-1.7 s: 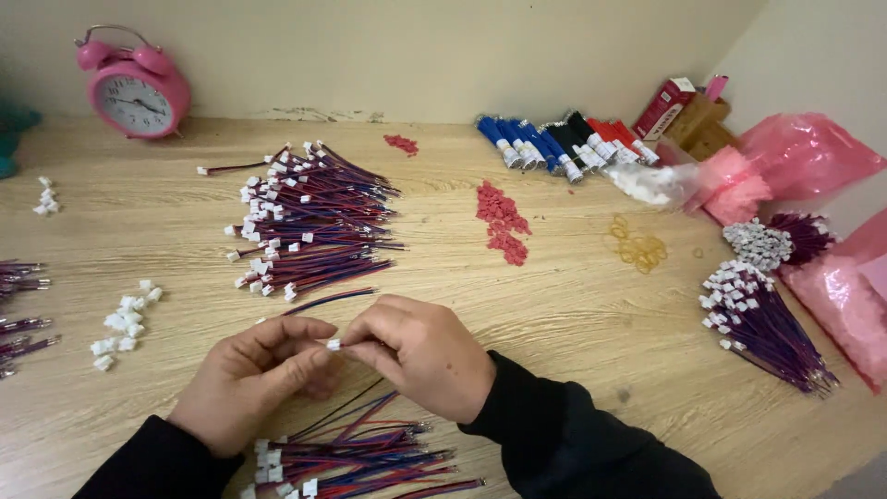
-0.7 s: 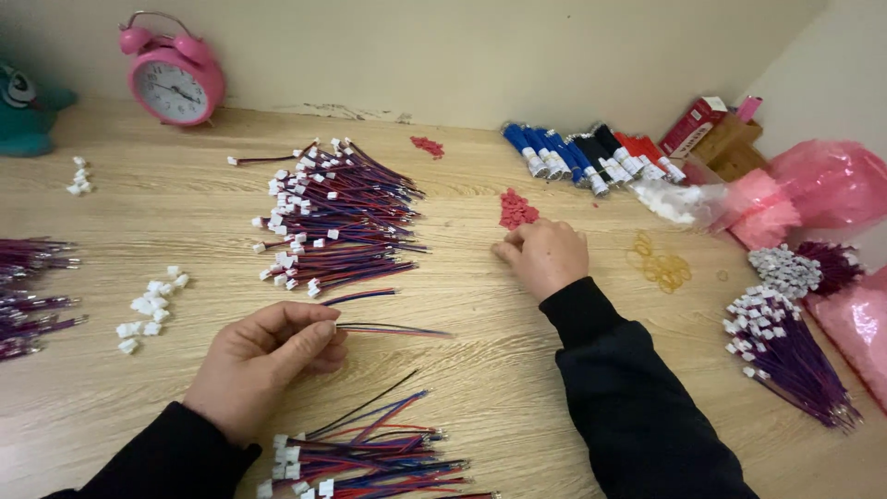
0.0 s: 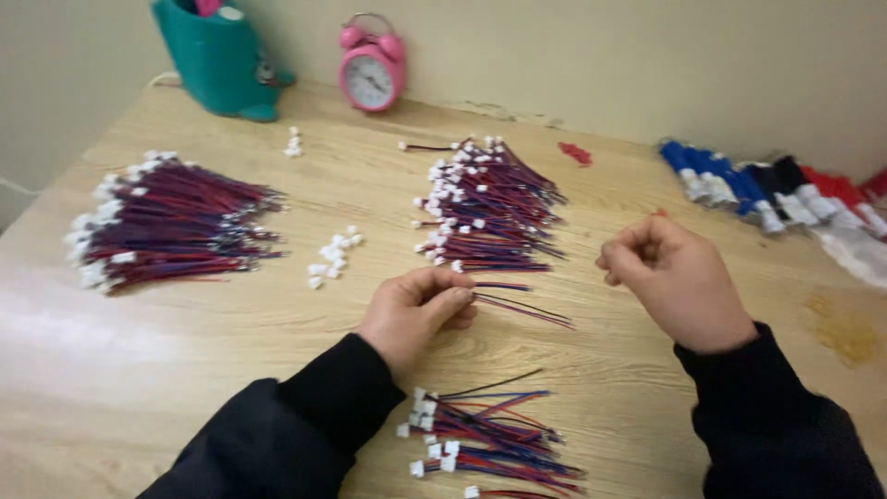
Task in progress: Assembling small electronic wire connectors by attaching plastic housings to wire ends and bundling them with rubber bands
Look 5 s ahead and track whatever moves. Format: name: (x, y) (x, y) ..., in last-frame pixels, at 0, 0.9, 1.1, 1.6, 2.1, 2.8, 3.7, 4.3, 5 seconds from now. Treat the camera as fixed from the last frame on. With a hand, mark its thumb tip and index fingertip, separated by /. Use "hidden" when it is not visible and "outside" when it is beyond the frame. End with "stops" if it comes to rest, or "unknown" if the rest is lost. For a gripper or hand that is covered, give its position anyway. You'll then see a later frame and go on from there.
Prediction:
three-wire lead with white connector: (516, 305) (496, 289) (494, 293) (493, 298) (496, 301) (499, 311) (500, 301) (498, 304) (501, 309)
small red plastic clip: (604, 263) (468, 285) (468, 289) (467, 293) (466, 297) (470, 313) (469, 299) (472, 300) (472, 307)
left hand: (465, 293)/(468, 288) (457, 282)/(453, 256) (458, 283)/(453, 258) (457, 286)/(454, 257) (457, 291)/(452, 253) (462, 307)/(463, 262) (461, 292)/(458, 251) (465, 292)/(461, 253) (463, 299)/(462, 260)
right hand: (608, 252)/(610, 262) (468, 292)/(464, 279) (468, 291)/(461, 278) (466, 297)/(461, 286) (469, 298)/(458, 289) (473, 312)/(470, 308) (474, 299)/(473, 295) (471, 299)/(463, 286) (470, 314)/(468, 300)

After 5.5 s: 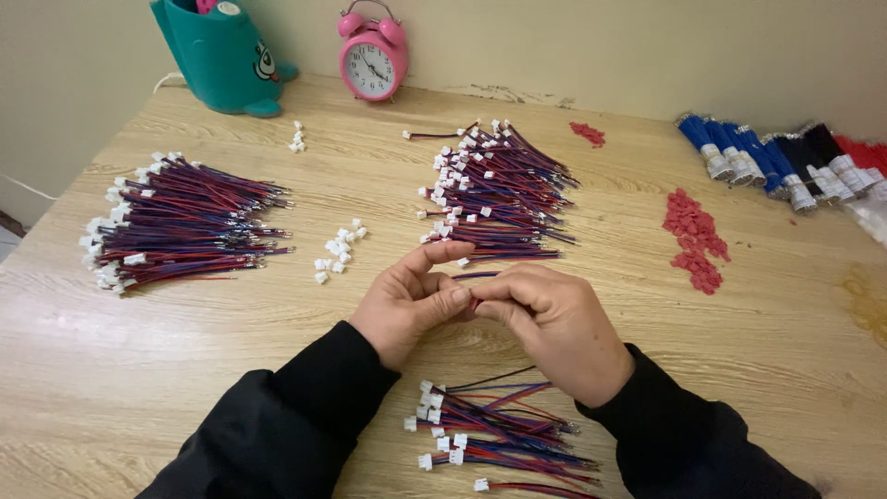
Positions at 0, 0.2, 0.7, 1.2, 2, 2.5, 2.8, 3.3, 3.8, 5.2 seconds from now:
three-wire lead with white connector: (506, 302) (506, 302) (505, 308) (506, 300) (488, 276) (510, 277) (510, 277) (510, 277) (510, 277) hidden
three-wire lead with white connector: hidden hidden hidden hidden (484, 401) (510, 336) (464, 284) (502, 285) (515, 298) (506, 274)
small red plastic clip: hidden hidden hidden hidden hidden hidden hidden hidden (660, 262) (475, 277)
left hand: (470, 293)/(469, 251) (469, 296)/(468, 253) (477, 313)/(492, 274) (468, 294)/(470, 245) (459, 280)/(466, 256) (480, 311)/(487, 311) (412, 246)/(423, 242) (462, 307)/(471, 289) (463, 290)/(472, 276) (457, 271)/(458, 251)
right hand: (471, 304)/(463, 297) (475, 303)/(470, 300) (484, 307)/(484, 313) (480, 295)/(472, 296) (451, 424)/(473, 408) (491, 340)/(490, 334) (506, 363)/(498, 334) (700, 280)/(667, 259) (666, 265)/(662, 265) (473, 287)/(472, 271)

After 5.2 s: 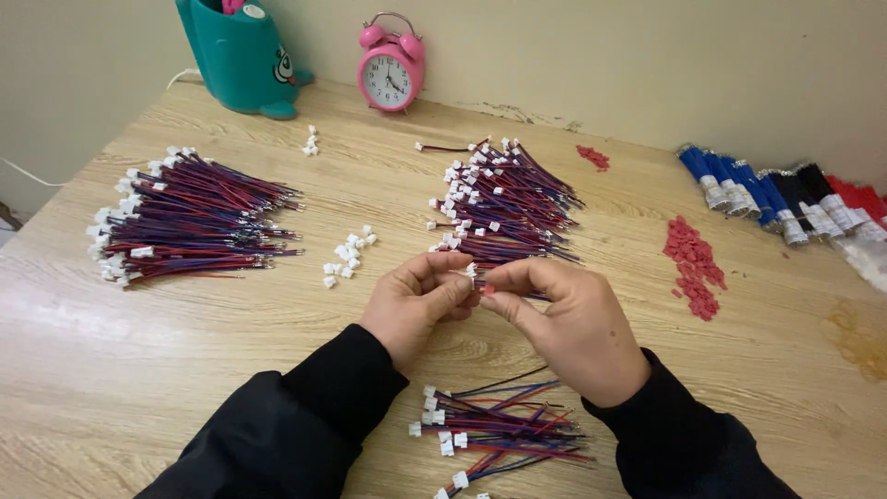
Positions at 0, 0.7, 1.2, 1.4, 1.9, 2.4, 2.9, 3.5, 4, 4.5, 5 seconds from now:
three-wire lead with white connector: (516, 288) (510, 297) (506, 300) (507, 302) (513, 299) (512, 303) (511, 300) (510, 308) (499, 290) (511, 294) (514, 290)
three-wire lead with white connector: hidden hidden hidden hidden hidden hidden hidden hidden hidden (489, 402) (495, 352)
left hand: (466, 283)/(467, 263) (473, 290)/(471, 263) (475, 294)/(473, 258) (475, 299)/(474, 260) (479, 300)/(475, 251) (478, 299)/(475, 250) (474, 296)/(473, 251) (482, 300)/(483, 259) (463, 277)/(464, 257) (472, 286)/(480, 282) (471, 278)/(489, 301)
right hand: (485, 299)/(485, 284) (480, 295)/(473, 284) (477, 299)/(468, 289) (481, 299)/(472, 290) (492, 303)/(480, 291) (493, 309)/(483, 295) (490, 301)/(476, 288) (491, 305)/(478, 291) (500, 304)/(492, 293) (469, 391)/(488, 391) (490, 339)/(506, 352)

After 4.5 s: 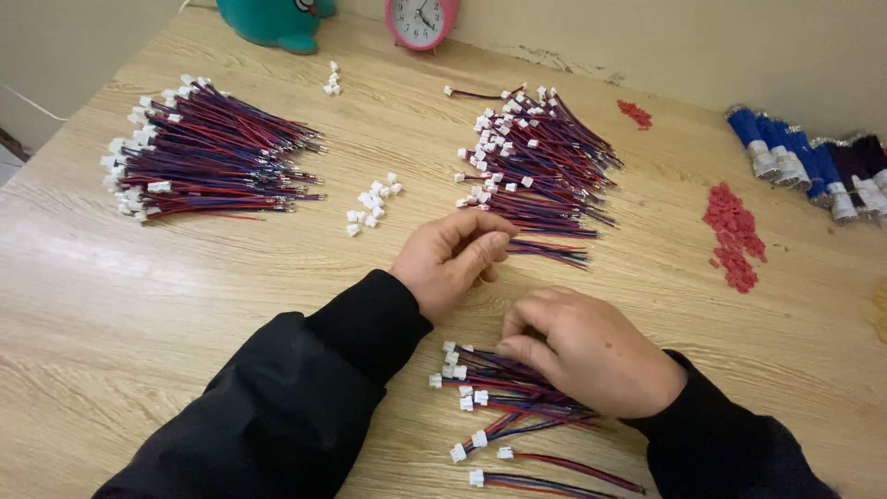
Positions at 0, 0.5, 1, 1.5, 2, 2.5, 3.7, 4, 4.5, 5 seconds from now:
three-wire lead with white connector: (516, 359) (526, 309) (540, 295) (544, 274) (512, 222) (554, 242) (539, 236) (541, 239) stops
three-wire lead with white connector: hidden (530, 325) (542, 319) (549, 319) (515, 351) stops
left hand: (504, 240)/(513, 237) (505, 231)/(521, 257) (504, 258)/(518, 253) (510, 259)/(521, 251) (462, 205)/(476, 208) (521, 231)/(526, 229) (496, 226)/(496, 224) (496, 224)/(493, 213) (495, 226)/(491, 209) (497, 232)/(491, 206)
right hand: (496, 347)/(515, 348) (523, 296)/(539, 310) (544, 289)/(537, 300) (553, 272)/(539, 282) (588, 326)/(576, 322) (710, 256)/(714, 263) (525, 253)/(520, 229) (513, 236)/(514, 225) stops

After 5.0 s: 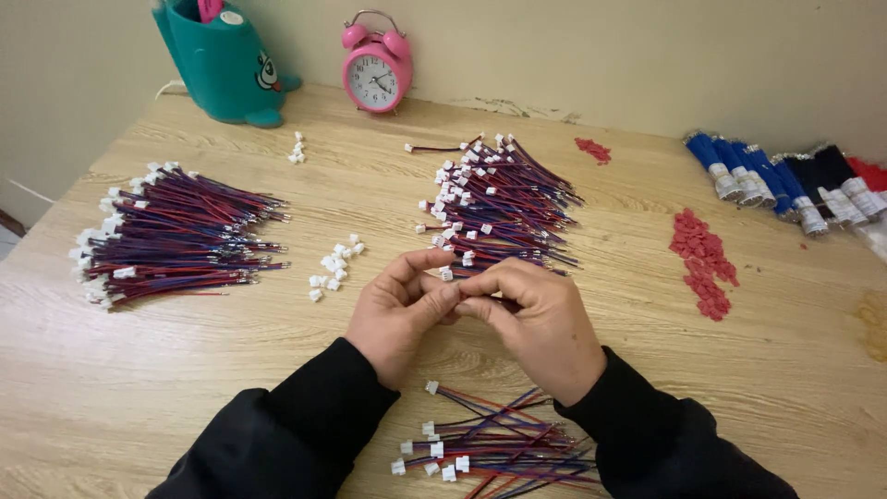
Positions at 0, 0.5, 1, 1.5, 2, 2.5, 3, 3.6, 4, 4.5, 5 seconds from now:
left hand: (453, 287)/(448, 260) (454, 285)/(449, 252) (454, 283)/(452, 254) (452, 283)/(449, 257) (453, 282)/(449, 257) (456, 287)/(450, 263) (458, 295)/(456, 262) (473, 313)/(474, 276) (458, 294)/(458, 257) (469, 286)/(468, 261) (481, 327)/(488, 325)
right hand: (457, 299)/(455, 290) (466, 297)/(462, 284) (466, 299)/(462, 289) (464, 298)/(459, 290) (463, 296)/(456, 293) (462, 299)/(458, 296) (474, 308)/(467, 303) (473, 312)/(470, 303) (474, 304)/(466, 294) (473, 309)/(465, 289) (494, 348)/(505, 347)

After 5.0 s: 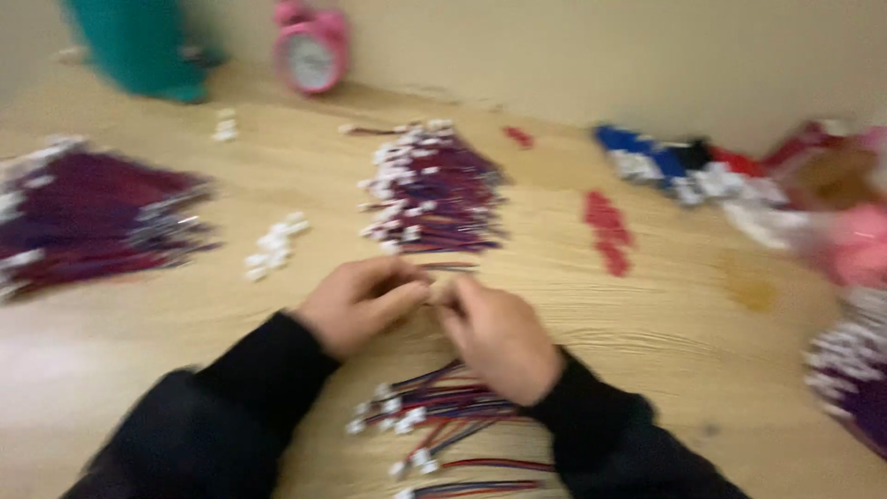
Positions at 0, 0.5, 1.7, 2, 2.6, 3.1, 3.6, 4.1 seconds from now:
three-wire lead with white connector: (452, 313) (440, 297) (441, 286) (444, 286) (425, 272) (423, 262) (427, 260) (431, 265)
small red plastic clip: hidden hidden hidden hidden (409, 247) (409, 253) (394, 255) (396, 263)
left hand: (424, 290)/(430, 290) (389, 268)/(400, 267) (391, 276)/(404, 267) (401, 271)/(404, 256) (396, 263)/(398, 250) (392, 257)/(391, 244) (387, 255)/(381, 232) (392, 259)/(387, 236)
right hand: (437, 309)/(447, 308) (576, 277)/(568, 268) (584, 265)/(587, 274) (585, 241)/(583, 243) (415, 250)/(411, 246) (407, 264)/(402, 244) (393, 260)/(390, 249) (398, 264)/(389, 252)

